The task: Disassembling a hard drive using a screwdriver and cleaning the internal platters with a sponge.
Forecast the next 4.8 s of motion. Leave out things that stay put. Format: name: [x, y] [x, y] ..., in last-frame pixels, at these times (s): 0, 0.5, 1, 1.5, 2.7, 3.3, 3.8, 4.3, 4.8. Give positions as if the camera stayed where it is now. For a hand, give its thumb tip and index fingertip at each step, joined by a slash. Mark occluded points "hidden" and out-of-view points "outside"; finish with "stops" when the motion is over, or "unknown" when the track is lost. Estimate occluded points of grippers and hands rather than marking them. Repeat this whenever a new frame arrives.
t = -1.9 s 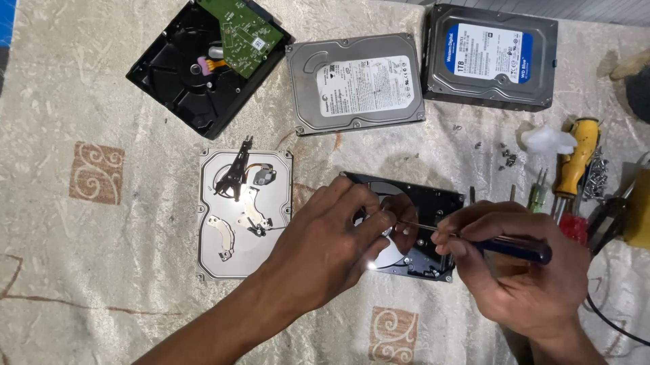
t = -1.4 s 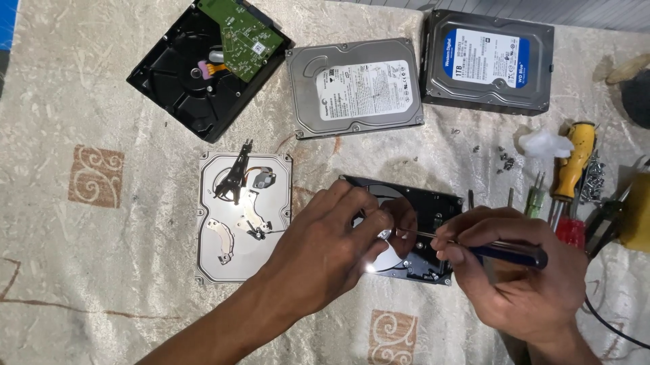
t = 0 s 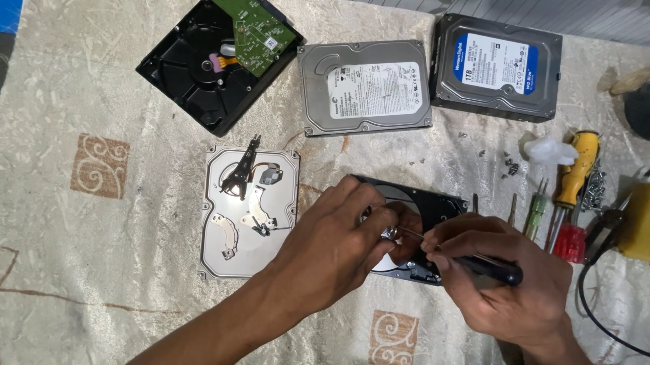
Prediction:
screwdriver with dark blue handle: [462, 258] [456, 256] [445, 247] [443, 230] [443, 246] [442, 239] [433, 232] [429, 240] [435, 239]
right hand: [430, 251]/[448, 244] [425, 254]/[439, 246] [412, 261]/[460, 244] [408, 246]/[442, 214] [426, 267]/[456, 235] [464, 254]/[444, 170] [457, 244]/[447, 220] [434, 237]/[447, 222] [443, 244]/[518, 266]

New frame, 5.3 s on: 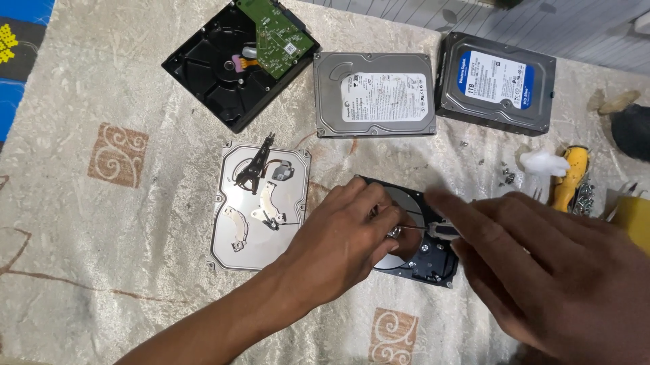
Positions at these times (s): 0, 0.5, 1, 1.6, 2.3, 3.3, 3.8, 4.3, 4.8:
screwdriver with dark blue handle: [441, 230] [426, 235] [439, 231] [436, 231] [441, 233] [443, 236] [456, 233] [591, 180] [597, 178]
left hand: [394, 244]/[400, 225] [393, 245]/[402, 224] [394, 244]/[396, 226] [396, 247]/[395, 222] [396, 243]/[397, 226] [395, 246]/[394, 223] [396, 250]/[407, 221] [391, 206]/[383, 216] [409, 157]/[415, 176]
right hand: [456, 245]/[436, 190] [419, 246]/[508, 275] [446, 247]/[452, 223] [447, 250]/[443, 190] [453, 264]/[454, 229] [448, 256]/[464, 226] [464, 248]/[479, 222] outside/[637, 157] [618, 188]/[631, 171]

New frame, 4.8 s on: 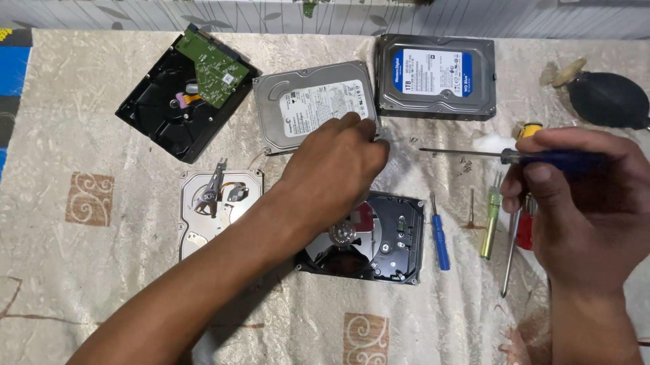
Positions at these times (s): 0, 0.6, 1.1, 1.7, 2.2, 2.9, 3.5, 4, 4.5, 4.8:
screwdriver with dark blue handle: [515, 156] [506, 172] [494, 250] [454, 265] [444, 269] [414, 263] [380, 249] [345, 222] [336, 213] [336, 211]
tiny metal screw: hidden hidden [343, 201] [344, 211] [351, 217] [341, 231] hidden hidden hidden hidden
left hand: [347, 161]/[355, 178] [347, 153]/[365, 161] [336, 208]/[343, 194] [340, 212]/[348, 207] [348, 219]/[355, 210] [341, 229]/[347, 225] [327, 236]/[334, 239] [312, 225]/[334, 225] stops
right hand: [533, 164]/[546, 144] [527, 171]/[526, 163] [537, 267]/[492, 234] [467, 276]/[467, 276] [469, 300]/[436, 268] [412, 289]/[395, 271] [358, 253]/[372, 234] [328, 229]/[335, 207] [321, 223]/[329, 203] [319, 219]/[331, 202]

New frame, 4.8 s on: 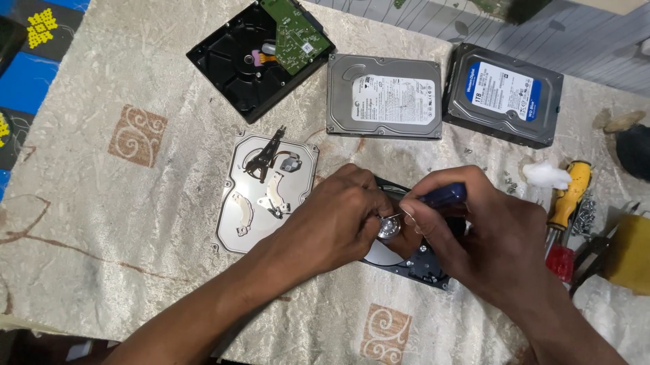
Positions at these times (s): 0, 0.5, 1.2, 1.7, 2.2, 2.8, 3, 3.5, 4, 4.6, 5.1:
screwdriver with dark blue handle: [428, 201] [431, 203] [417, 213] [417, 216] [412, 221] [417, 213] [418, 221] [419, 225] [426, 222] [428, 226] [422, 219]
left hand: [371, 217]/[391, 221] [371, 218]/[388, 223] [362, 218]/[385, 213] [379, 228]/[389, 213] [379, 232]/[391, 214] [385, 236]/[396, 216] [382, 234]/[390, 213] [384, 237]/[398, 216] [403, 237]/[398, 223] [407, 233]/[408, 219] [395, 224]/[399, 219]
right hand: [409, 205]/[422, 192] [413, 206]/[424, 193] [396, 218]/[416, 198] [397, 220]/[417, 202] [404, 233]/[422, 203] [416, 231]/[433, 205] [404, 240]/[439, 221] [381, 234]/[457, 241] [374, 221]/[466, 245] [373, 223]/[466, 252] [422, 246]/[424, 191]

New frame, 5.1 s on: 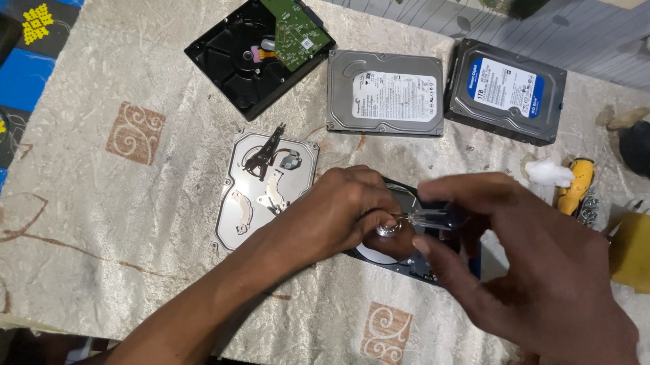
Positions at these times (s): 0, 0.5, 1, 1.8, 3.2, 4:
screwdriver with dark blue handle: [424, 217] [424, 215] [411, 215] [421, 209] [410, 222] [385, 195]
left hand: [397, 222]/[400, 217] [385, 242]/[405, 213] [388, 240]/[396, 214] [382, 243]/[398, 211] [402, 245]/[399, 220] [382, 237]/[382, 229]
right hand: [424, 244]/[426, 189] [423, 227]/[432, 210] [381, 244]/[429, 207] [431, 212]/[417, 198] [376, 236]/[433, 225] [430, 209]/[406, 186]

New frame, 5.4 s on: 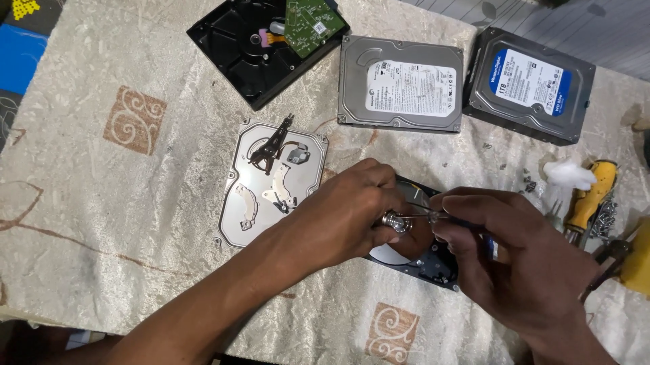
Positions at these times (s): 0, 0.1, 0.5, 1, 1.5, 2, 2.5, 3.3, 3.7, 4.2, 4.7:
screwdriver with dark blue handle: [439, 216] [437, 215] [433, 214] [435, 215] [437, 213] [444, 208] [435, 220] [447, 222] [434, 226] [422, 221] [440, 221]
left hand: [395, 243]/[409, 215] [396, 244]/[411, 215] [397, 244]/[412, 211] [397, 244]/[410, 213] [396, 242]/[409, 221] [397, 245]/[410, 218] [397, 245]/[405, 222] [398, 245]/[399, 222] [397, 245]/[401, 222] [425, 240]/[419, 219] [399, 244]/[408, 217]
right hand: [444, 221]/[443, 203] [441, 225]/[441, 203] [438, 225]/[432, 204] [433, 227]/[433, 200] [437, 222]/[441, 196] [448, 216]/[459, 185] [421, 229]/[427, 211] [399, 218]/[494, 242] [438, 253]/[442, 222] [409, 228]/[435, 208] [421, 222]/[476, 212]

